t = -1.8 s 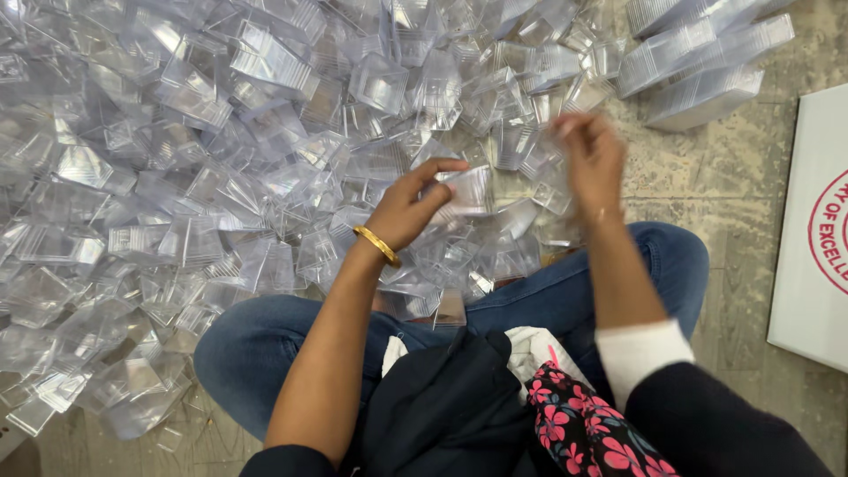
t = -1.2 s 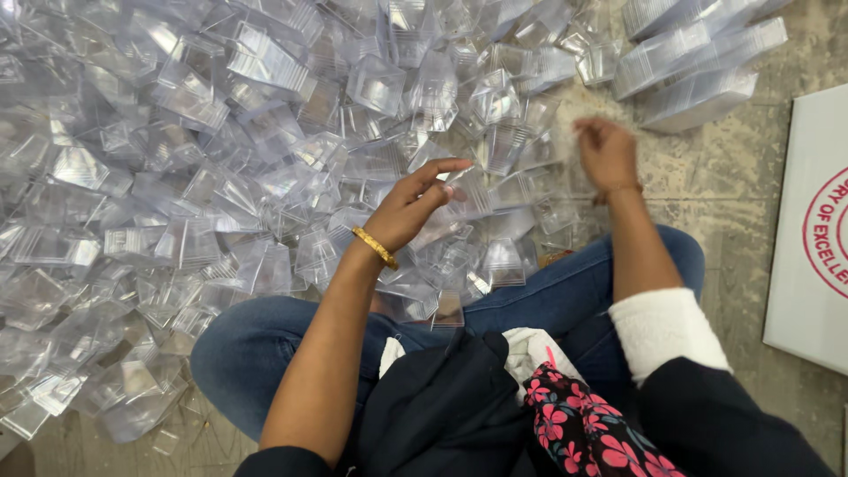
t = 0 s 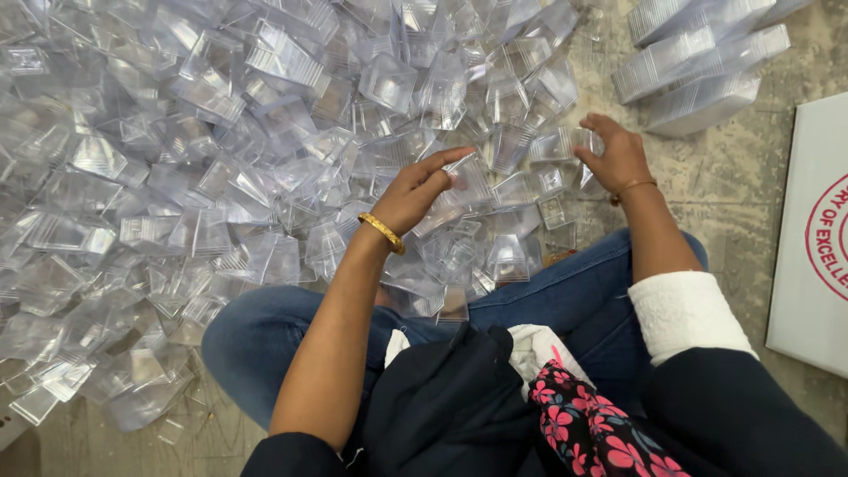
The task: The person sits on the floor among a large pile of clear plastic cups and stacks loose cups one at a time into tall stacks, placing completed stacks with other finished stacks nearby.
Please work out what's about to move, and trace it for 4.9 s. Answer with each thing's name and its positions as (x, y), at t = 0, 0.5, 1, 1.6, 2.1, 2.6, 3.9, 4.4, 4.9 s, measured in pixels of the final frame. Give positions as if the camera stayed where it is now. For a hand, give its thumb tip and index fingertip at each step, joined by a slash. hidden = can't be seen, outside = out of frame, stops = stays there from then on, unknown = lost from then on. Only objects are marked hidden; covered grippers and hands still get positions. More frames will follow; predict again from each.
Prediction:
stack of clear plastic cups: (457, 189) (464, 226) (429, 190) (465, 217) (469, 209) (456, 206) (456, 229) (442, 191) (421, 179)
clear plastic cup: (563, 146) (493, 206) hidden hidden hidden hidden hidden hidden hidden
clear plastic cup: hidden (544, 141) (552, 139) (515, 197) hidden hidden hidden hidden hidden
left hand: (445, 182)/(470, 153) (473, 213)/(491, 182) (439, 153)/(434, 163) (480, 203)/(483, 169) (473, 194)/(483, 164) (464, 170)/(461, 165) (472, 188)/(472, 173) (438, 145)/(452, 141) (411, 123)/(429, 119)
right hand: (575, 150)/(581, 122) (504, 182)/(501, 178) (567, 135)/(568, 126) (532, 197)/(526, 181) (580, 204)/(580, 201) (512, 185)/(527, 169) (500, 174)/(484, 179) (505, 195)/(512, 165) (507, 194)/(524, 159)

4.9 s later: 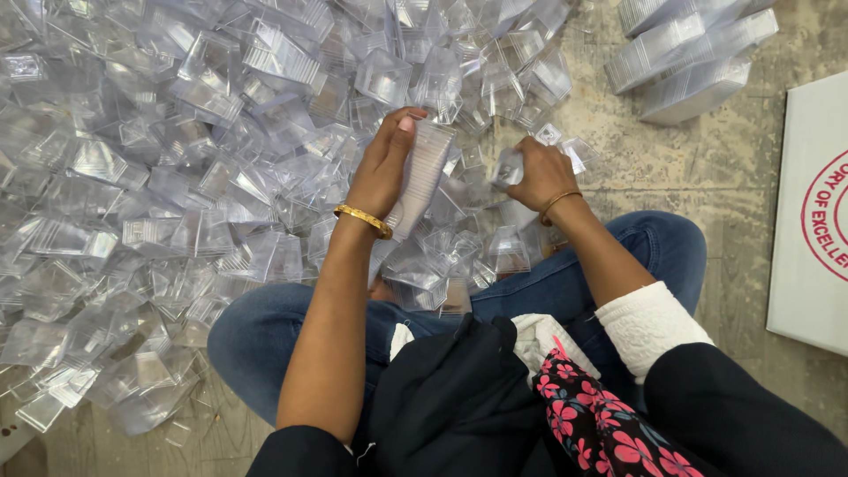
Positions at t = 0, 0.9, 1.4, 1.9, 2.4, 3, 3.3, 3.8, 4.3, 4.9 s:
stack of clear plastic cups: (419, 176) (253, 149) (286, 152) (420, 214) (450, 219) (656, 127) (692, 71) stops
stack of clear plastic cups: hidden hidden hidden hidden hidden hidden hidden (431, 163) (449, 189) (470, 201)
clear plastic cup: (507, 167) (548, 141) (553, 135) (513, 147) (469, 165) hidden hidden hidden hidden hidden
clear plastic cup: hidden hidden hidden hidden hidden (505, 175) (505, 175) (501, 174) (498, 176) (481, 198)
left hand: (407, 121)/(424, 117) (190, 100)/(229, 81) (233, 97)/(265, 86) (435, 156)/(444, 143) (432, 157)/(448, 143) (423, 163)/(435, 148) (396, 188)/(405, 170) (425, 169)/(427, 153) (470, 198)/(465, 160) (484, 210)/(479, 162)
right hand: (504, 190)/(520, 154) (542, 165)/(563, 124) (551, 154)/(576, 116) (534, 153)/(528, 134) (469, 222)/(454, 185) (645, 115)/(670, 116) (618, 117)/(668, 107) (516, 174)/(516, 148) (506, 185)/(509, 147) (513, 182)/(498, 168)

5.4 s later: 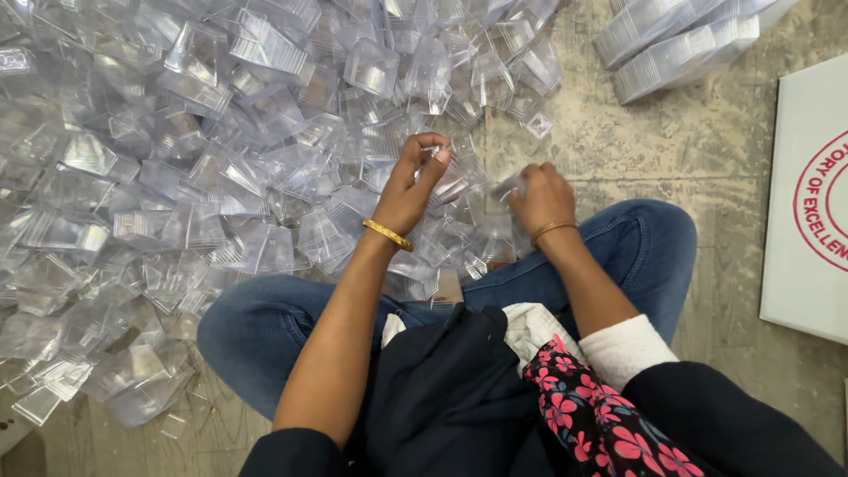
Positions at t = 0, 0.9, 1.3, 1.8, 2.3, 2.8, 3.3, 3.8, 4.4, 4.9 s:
stack of clear plastic cups: (444, 178) (464, 191) (455, 188) (459, 209) (467, 209) (438, 193) (453, 207) (441, 193) (441, 193) (474, 214)
clear plastic cup: hidden hidden (516, 234) (546, 202) (488, 198) hidden hidden hidden hidden hidden
clear plastic cup: hidden hidden hidden hidden hidden (508, 130) (468, 188) hidden hidden hidden
clear plastic cup: hidden hidden hidden hidden hidden hidden hidden hidden (558, 127) (500, 186)
left hand: (447, 157)/(447, 144) (485, 197)/(483, 164) (450, 159)/(451, 153) (474, 195)/(461, 187) (483, 207)/(476, 155) (431, 155)/(430, 147) (455, 174)/(449, 145) (432, 155)/(439, 145) (438, 153)/(443, 145) (485, 195)/(486, 158)
right hand: (513, 190)/(527, 176) (532, 181)/(525, 178) (527, 228)/(526, 213) (570, 202)/(564, 205) (506, 186)/(496, 192) (526, 120)/(520, 116) (491, 182)/(480, 173) (522, 29)/outside (584, 109)/(584, 109) (518, 172)/(509, 171)

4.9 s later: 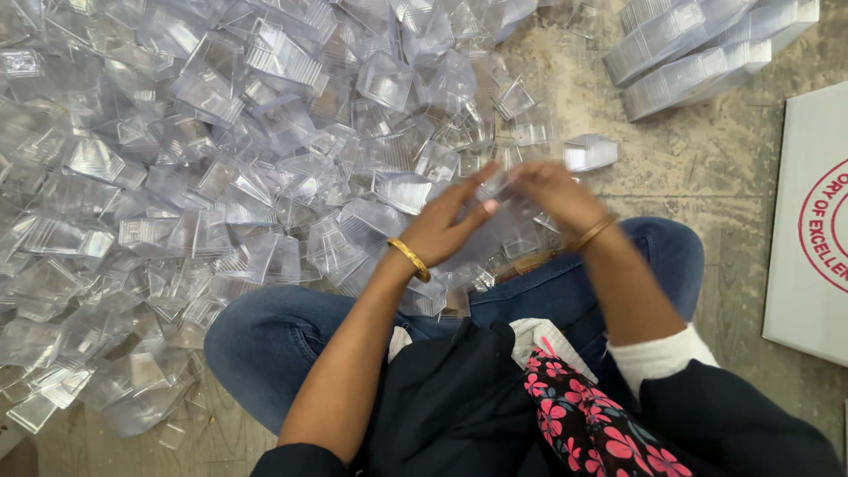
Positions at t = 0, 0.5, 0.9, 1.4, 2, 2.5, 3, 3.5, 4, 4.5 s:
stack of clear plastic cups: (480, 225) (463, 213) (469, 221) (486, 218) (651, 123) (672, 100) stops
stack of clear plastic cups: hidden hidden hidden hidden (443, 187) (440, 189) (463, 201) (430, 194) (389, 210) (416, 211)
clear plastic cup: (591, 154) (576, 156) (556, 156) (492, 169) hidden hidden hidden hidden hidden hidden
clear plastic cup: hidden hidden hidden (584, 145) (584, 145) (576, 126) (478, 208) hidden hidden hidden
clear plastic cup: hidden hidden hidden hidden hidden hidden (520, 164) (520, 164) (520, 164) (501, 157)
left hand: (489, 206)/(491, 169) (458, 176)/(460, 152) (465, 182)/(470, 158) (455, 172)/(476, 157) (430, 168)/(430, 152) (431, 171)/(433, 156) (467, 184)/(467, 158) (434, 159)/(437, 167) (383, 171)/(393, 167) (423, 178)/(420, 164)
right hand: (521, 182)/(513, 181) (589, 146)/(596, 138) (572, 150)/(570, 150) (488, 245)/(486, 200) (629, 122)/(659, 113) (577, 103)/(577, 100) (493, 194)/(478, 191) (535, 181)/(540, 162) (542, 169)/(563, 155) (524, 182)/(521, 169)

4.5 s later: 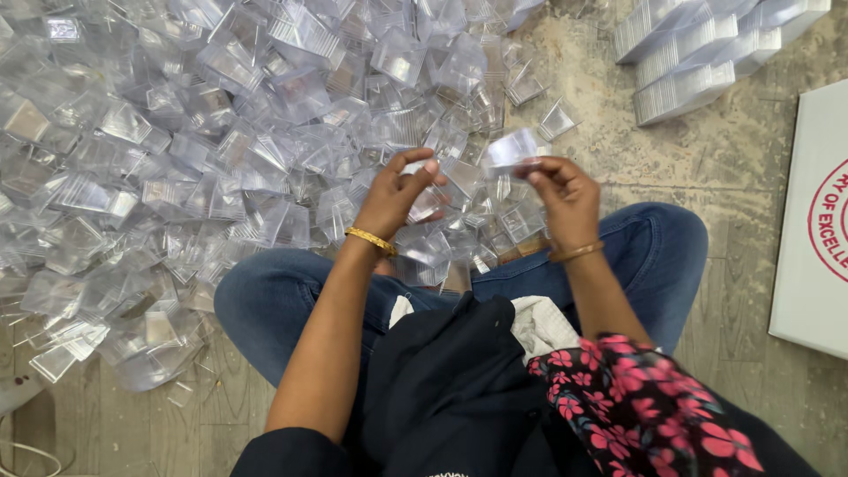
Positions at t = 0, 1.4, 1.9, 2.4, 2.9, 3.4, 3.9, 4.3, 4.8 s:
stack of clear plastic cups: (425, 200) (465, 197) (448, 176) (475, 220) (474, 208) (459, 184) (466, 204) (459, 208) (457, 213)
clear plastic cup: hidden hidden hidden (496, 209) (735, 208) hidden hidden hidden hidden
clear plastic cup: hidden (528, 153) (528, 153) (528, 153) (528, 153) (528, 153) (549, 156) hidden hidden
left hand: (433, 167)/(431, 155) (460, 200)/(465, 159) (436, 176)/(446, 138) (470, 215)/(492, 185) (464, 209)/(484, 174) (452, 179)/(464, 151) (467, 187)/(470, 164) (457, 178)/(461, 168) (453, 179)/(467, 170)
right hand: (534, 177)/(531, 164) (495, 180)/(486, 174) (471, 225)/(467, 207) (507, 205)/(503, 189) (763, 202)/(766, 190) (651, 172)/(644, 152) (575, 154)/(574, 149) (503, 198)/(502, 181) (533, 129)/(523, 127)

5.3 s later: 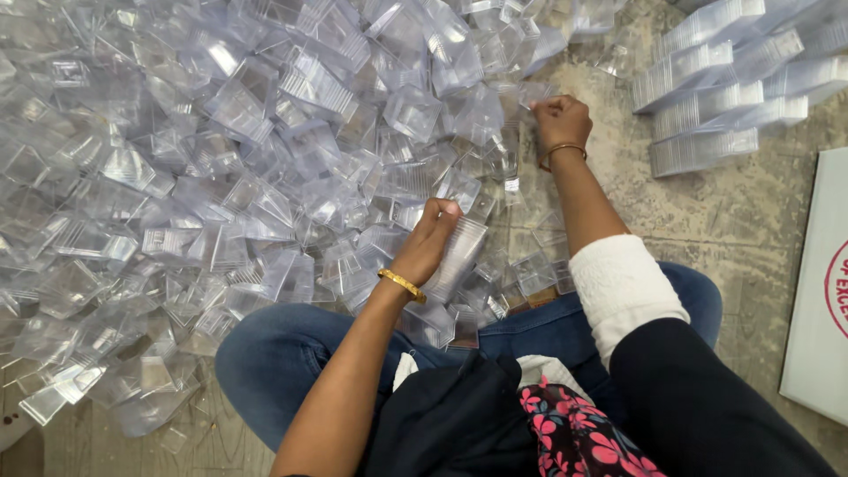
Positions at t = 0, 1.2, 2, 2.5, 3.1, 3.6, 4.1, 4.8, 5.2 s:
stack of clear plastic cups: (453, 258) (462, 254) (460, 261) (458, 272) (452, 254) (460, 256) (635, 190) (686, 114) (686, 114)
clear plastic cup: hidden (490, 115) (528, 173) (521, 227) hidden hidden hidden hidden hidden
clear plastic cup: hidden hidden (505, 134) (505, 134) (505, 134) (505, 134) (505, 134) (503, 139) (540, 196)
left hand: (453, 211)/(455, 213) (461, 217)/(464, 209) (471, 225)/(470, 212) (478, 232)/(482, 218) (450, 196)/(476, 200) (453, 199)/(480, 195) (439, 197)/(457, 191) (450, 227)/(466, 224) (460, 222)/(475, 218)
right hand: (535, 96)/(539, 98) (515, 129)/(500, 101) (539, 169)/(539, 166) (532, 221)/(527, 218) (568, 217)/(564, 200) (518, 228)/(501, 200) (610, 194)/(646, 188) (512, 174)/(518, 125) (561, 180)/(562, 172)

